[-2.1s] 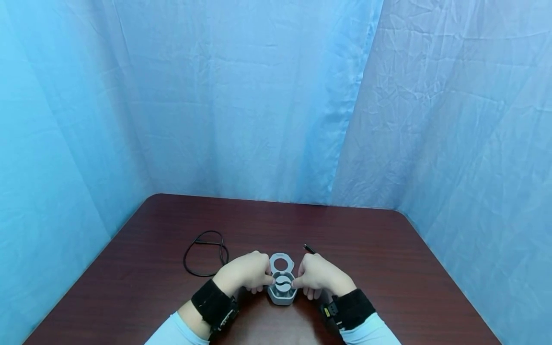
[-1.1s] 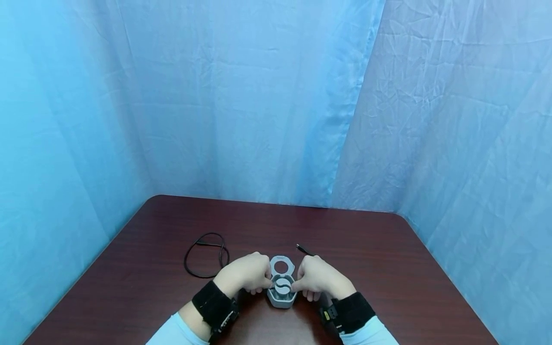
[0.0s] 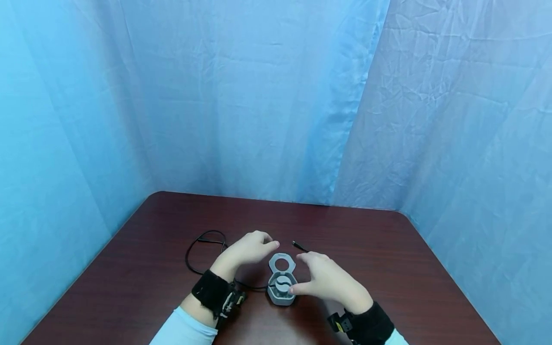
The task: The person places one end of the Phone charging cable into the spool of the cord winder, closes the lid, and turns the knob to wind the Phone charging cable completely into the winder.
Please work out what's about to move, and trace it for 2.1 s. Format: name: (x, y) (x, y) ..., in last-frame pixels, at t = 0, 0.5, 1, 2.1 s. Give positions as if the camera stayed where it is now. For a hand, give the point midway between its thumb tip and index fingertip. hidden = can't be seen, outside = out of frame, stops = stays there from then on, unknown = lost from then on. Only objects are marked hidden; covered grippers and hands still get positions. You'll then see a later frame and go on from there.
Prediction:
left hand: (278, 243) (275, 254) (274, 253) (279, 252)
right hand: (294, 271) (287, 288) (288, 291) (293, 291)

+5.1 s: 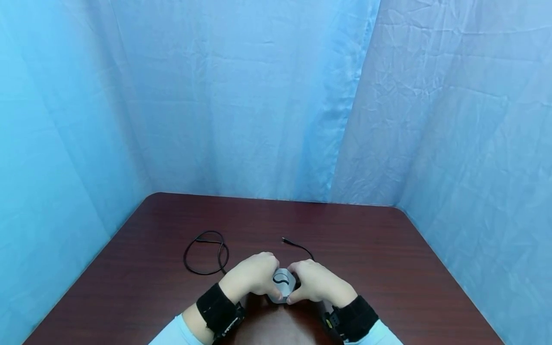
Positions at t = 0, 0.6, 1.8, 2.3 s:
gray hexagonal cord winder: (282, 286) (282, 286) (285, 287) (281, 271)
left hand: (281, 287) (279, 287) (285, 289) (281, 270)
right hand: (285, 288) (286, 290) (296, 279) (298, 263)

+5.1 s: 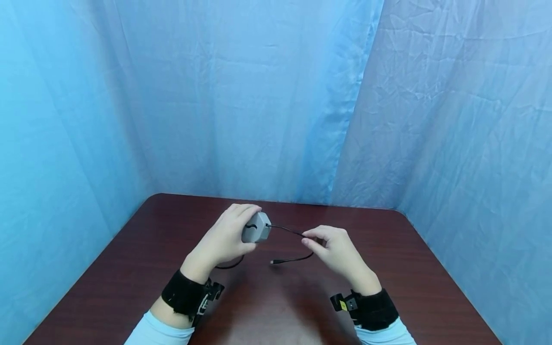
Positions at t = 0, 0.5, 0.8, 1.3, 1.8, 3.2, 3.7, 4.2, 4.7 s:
gray hexagonal cord winder: (257, 228) (258, 228) (263, 231) (268, 239) (263, 233) (269, 237) (273, 240) (264, 233) (252, 224)
black phone charging cable: (282, 228) (284, 235) (285, 236) (288, 243) (287, 236) (291, 239) (292, 242) (289, 234) (280, 218)
left hand: (260, 226) (259, 226) (265, 228) (271, 235) (267, 231) (271, 233) (276, 237) (266, 230) (258, 222)
right hand: (303, 239) (305, 230) (295, 233) (288, 244) (294, 240) (300, 240) (294, 246) (301, 241) (311, 232)

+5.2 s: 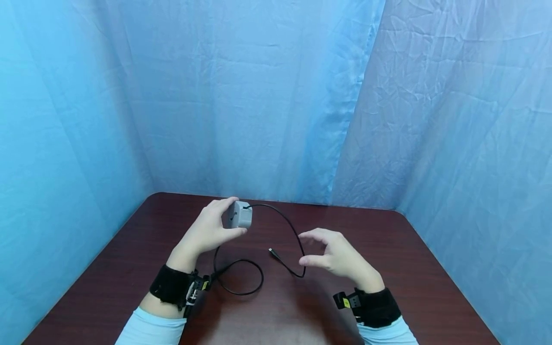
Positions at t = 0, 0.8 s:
right hand: (301, 247) (262, 278)

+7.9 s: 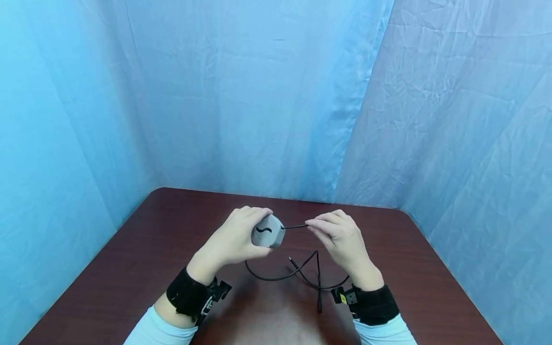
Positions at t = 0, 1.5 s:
gray hexagonal cord winder: (268, 232) (237, 210)
black phone charging cable: (294, 227) (277, 239)
left hand: (274, 230) (241, 208)
right hand: (310, 225) (312, 244)

